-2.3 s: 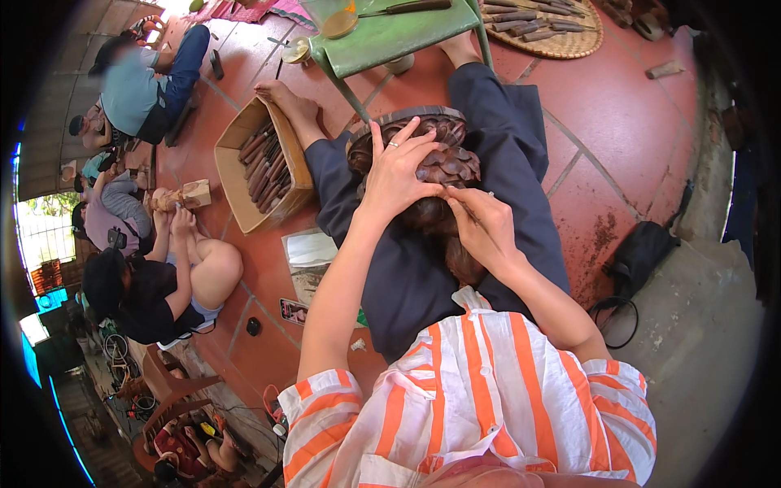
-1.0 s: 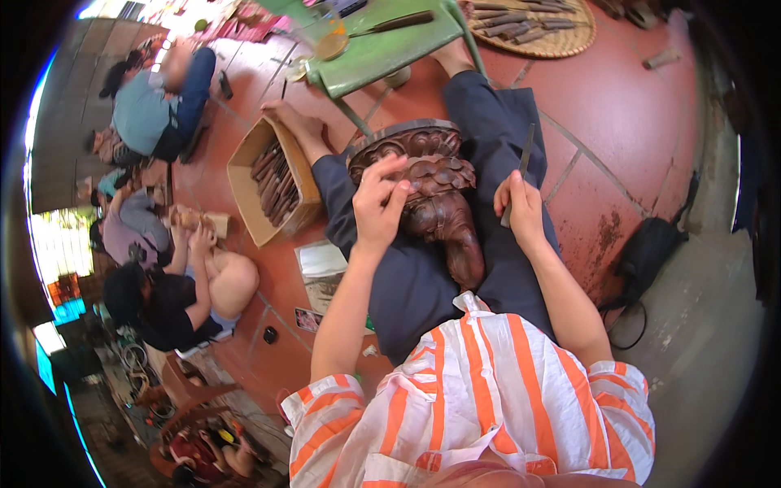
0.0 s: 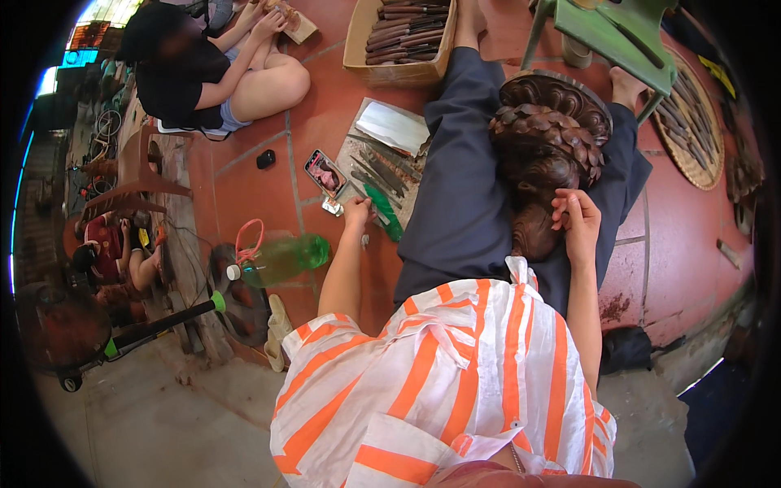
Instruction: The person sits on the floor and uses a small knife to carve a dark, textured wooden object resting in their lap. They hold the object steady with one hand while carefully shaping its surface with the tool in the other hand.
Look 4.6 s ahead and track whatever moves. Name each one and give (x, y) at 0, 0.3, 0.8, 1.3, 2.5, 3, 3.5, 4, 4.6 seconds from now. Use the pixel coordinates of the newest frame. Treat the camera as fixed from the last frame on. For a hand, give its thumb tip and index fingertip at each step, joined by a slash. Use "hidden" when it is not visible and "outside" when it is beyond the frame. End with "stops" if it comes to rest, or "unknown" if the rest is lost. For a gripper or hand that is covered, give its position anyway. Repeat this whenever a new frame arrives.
clear plastic zip bag with orange strip: (392, 127) (392, 127) (392, 127) (392, 127) (389, 119) (393, 121) (388, 119) (394, 106) (394, 109)
left hand: (368, 197)/(369, 199) (377, 193)/(369, 198) (382, 190)/(375, 196) (387, 178)/(382, 182) (402, 146)/(402, 130) (405, 138)/(400, 136) (408, 132)/(404, 129) (424, 125)/(416, 119) (441, 135)/(425, 121)

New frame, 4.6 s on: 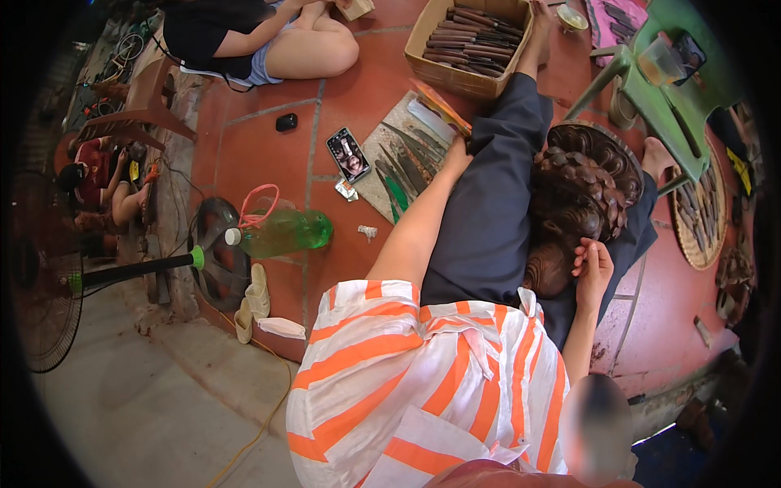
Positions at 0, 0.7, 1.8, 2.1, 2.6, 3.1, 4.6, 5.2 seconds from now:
flat steel carving knife: hidden (413, 168) (413, 168) (413, 168) (410, 165) (410, 169) (587, 259) (585, 256)
left hand: (476, 150)/(463, 131) (387, 183)/(384, 182) (406, 186)/(397, 192) (422, 176)/(412, 179) (431, 189)/(418, 188) (432, 182)/(418, 183) (557, 238)/(551, 236) (555, 237)/(548, 236)

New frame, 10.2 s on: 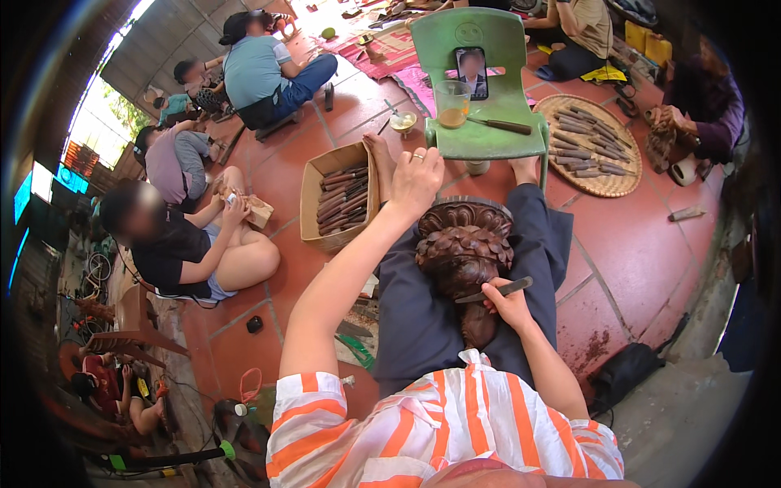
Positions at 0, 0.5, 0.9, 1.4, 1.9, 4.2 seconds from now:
left hand: (437, 172)/(438, 164) (451, 200)/(446, 189) (465, 199)/(460, 194) stops

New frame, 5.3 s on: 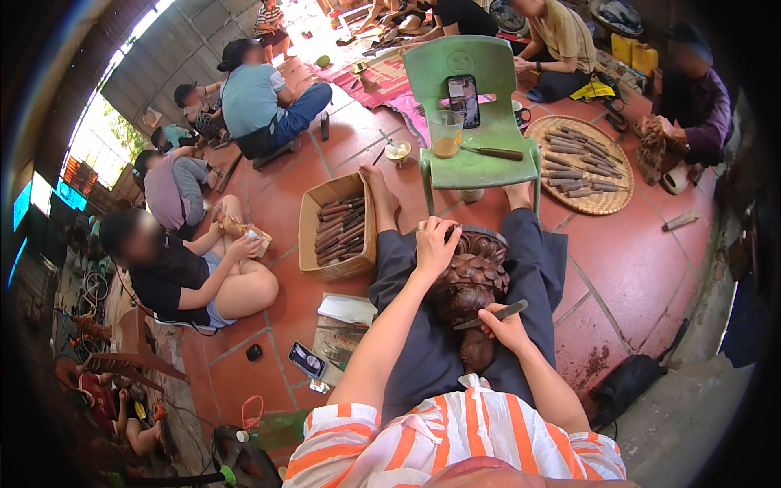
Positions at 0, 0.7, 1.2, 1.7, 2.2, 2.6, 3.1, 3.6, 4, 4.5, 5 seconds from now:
flat steel carving knife: (492, 315) (492, 316) (491, 315) (491, 316) (492, 315) (493, 314) (530, 310) (521, 301) (517, 297) stops
right hand: (481, 311)/(482, 322) (481, 312)/(481, 322) (481, 312)/(481, 322) (481, 311)/(482, 322) (482, 311)/(483, 321) (483, 309)/(481, 319) (514, 302)/(512, 302) (507, 291)/(506, 293) (503, 287)/(502, 291) (504, 288)/(494, 294) (503, 291)/(495, 296)

